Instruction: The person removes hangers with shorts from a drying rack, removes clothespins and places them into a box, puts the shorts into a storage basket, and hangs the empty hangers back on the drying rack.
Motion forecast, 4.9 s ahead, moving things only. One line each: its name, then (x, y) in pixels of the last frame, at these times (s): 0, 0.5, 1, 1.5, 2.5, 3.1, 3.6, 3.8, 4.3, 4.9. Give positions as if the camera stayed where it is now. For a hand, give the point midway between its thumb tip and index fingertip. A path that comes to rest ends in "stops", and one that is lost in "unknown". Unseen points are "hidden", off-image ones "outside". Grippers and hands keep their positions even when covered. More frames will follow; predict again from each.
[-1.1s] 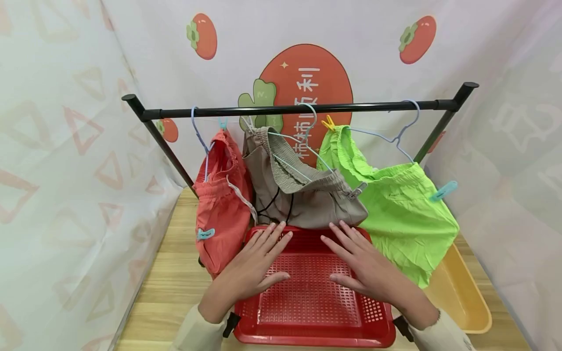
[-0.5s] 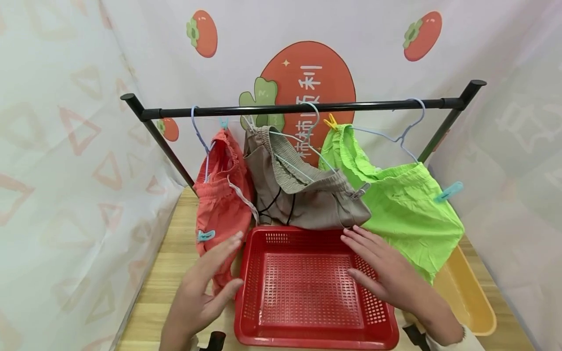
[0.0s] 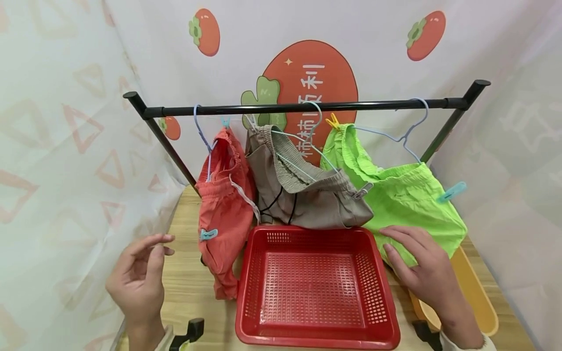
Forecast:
light blue wire hanger: (401, 142) (401, 142) (401, 142) (401, 142) (401, 142) (401, 143) (401, 143) (399, 143) (402, 139) (415, 135)
turquoise clothespin: (452, 192) (452, 192) (452, 192) (452, 192) (452, 192) (450, 194) (453, 194) (457, 193) (461, 190) (476, 190)
left hand: (158, 242) (154, 214) (153, 196) (168, 180) (187, 169) stops
right hand: (386, 243) (421, 223) (468, 214) (484, 204) (461, 206) (454, 210) (458, 210) (460, 210) (465, 208) (479, 209)

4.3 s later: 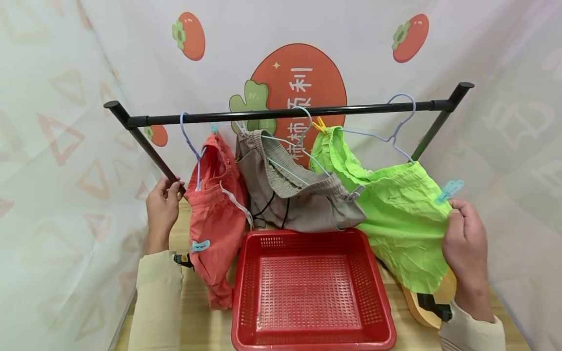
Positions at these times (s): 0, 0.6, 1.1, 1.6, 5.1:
neon green shorts: (397, 209) (400, 205) (409, 209) (431, 236) hidden
light blue wire hanger: (391, 142) (404, 138) (416, 142) (447, 160) hidden
turquoise clothespin: (450, 191) (464, 191) (478, 198) (522, 222) hidden
yellow clothespin: (320, 126) (329, 120) (331, 120) (351, 137) hidden
right hand: (454, 208) (467, 208) (480, 215) (522, 239) unknown

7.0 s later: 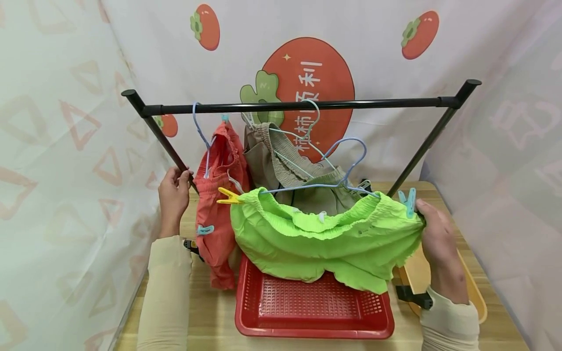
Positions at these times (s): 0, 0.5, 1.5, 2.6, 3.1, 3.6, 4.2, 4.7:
neon green shorts: (323, 240) (330, 242) (337, 245) (345, 245) (343, 247) (341, 249) (339, 251) (337, 257)
light blue wire hanger: (342, 186) (348, 189) (357, 192) (364, 197) (361, 199) (358, 200) (350, 203) (347, 214)
turquoise clothespin: (408, 202) (415, 206) (420, 205) (426, 208) (424, 210) (421, 211) (415, 212) (409, 225)
yellow clothespin: (229, 197) (237, 198) (242, 206) (249, 210) (250, 214) (255, 214) (249, 219) (247, 224)
left hand: (185, 169) (182, 170) (210, 224) (252, 220) (254, 223) (259, 226) (253, 227) (250, 233)
right hand: (416, 209) (423, 214) (425, 211) (433, 215) (432, 217) (433, 221) (423, 222) (417, 217)

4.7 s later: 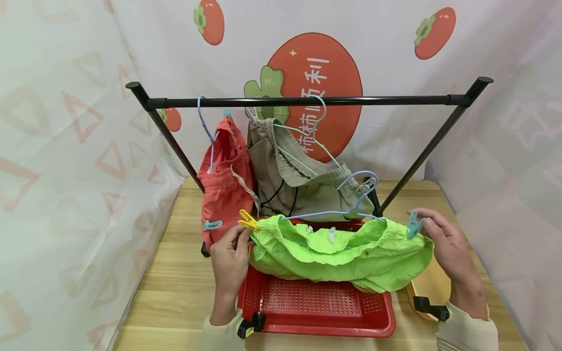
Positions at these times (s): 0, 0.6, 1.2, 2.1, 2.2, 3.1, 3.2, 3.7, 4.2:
neon green shorts: (339, 255) (334, 258) (329, 259) (320, 260) (320, 261) (309, 259) (308, 259) (305, 260) (302, 260)
light blue wire hanger: (350, 213) (346, 215) (340, 216) (341, 225) (340, 225) (326, 223) (325, 223) (320, 224) (315, 224)
turquoise clothespin: (414, 225) (413, 231) (412, 231) (416, 228) (418, 227) (440, 232) (440, 233) (418, 264) (418, 264)
yellow clothespin: (249, 220) (243, 223) (237, 228) (241, 229) (241, 229) (227, 227) (224, 227) (219, 227) (214, 228)
left hand: (252, 229) (246, 232) (240, 238) (240, 238) (240, 238) (225, 235) (223, 236) (217, 236) (211, 237)
right hand: (422, 217) (421, 227) (419, 229) (429, 229) (430, 230) (453, 233) (454, 234) (463, 231) (452, 235)

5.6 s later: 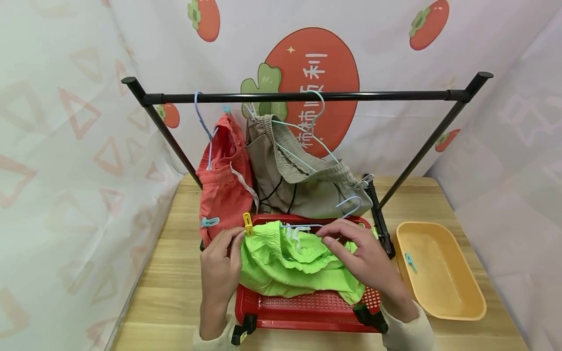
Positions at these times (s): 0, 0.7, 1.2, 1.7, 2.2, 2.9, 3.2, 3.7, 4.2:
yellow clothespin: (248, 223) (249, 223) (247, 223) (248, 223) (250, 223) (251, 223) (252, 223) (258, 221) (283, 225)
right hand: (322, 239) (269, 223) (248, 222) (248, 227) (250, 225) (252, 222) (254, 220) (263, 219) (287, 225)

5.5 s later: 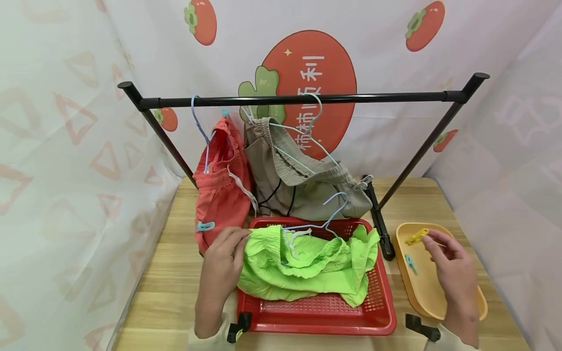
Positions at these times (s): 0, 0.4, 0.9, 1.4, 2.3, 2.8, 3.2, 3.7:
yellow clothespin: (417, 236) (446, 255) (417, 256) stops
left hand: (249, 238) (247, 239) (248, 242) (250, 242) (237, 246) stops
right hand: (428, 236) (454, 254) (454, 257) (413, 249) (392, 245) (358, 241) (347, 250) (355, 249)

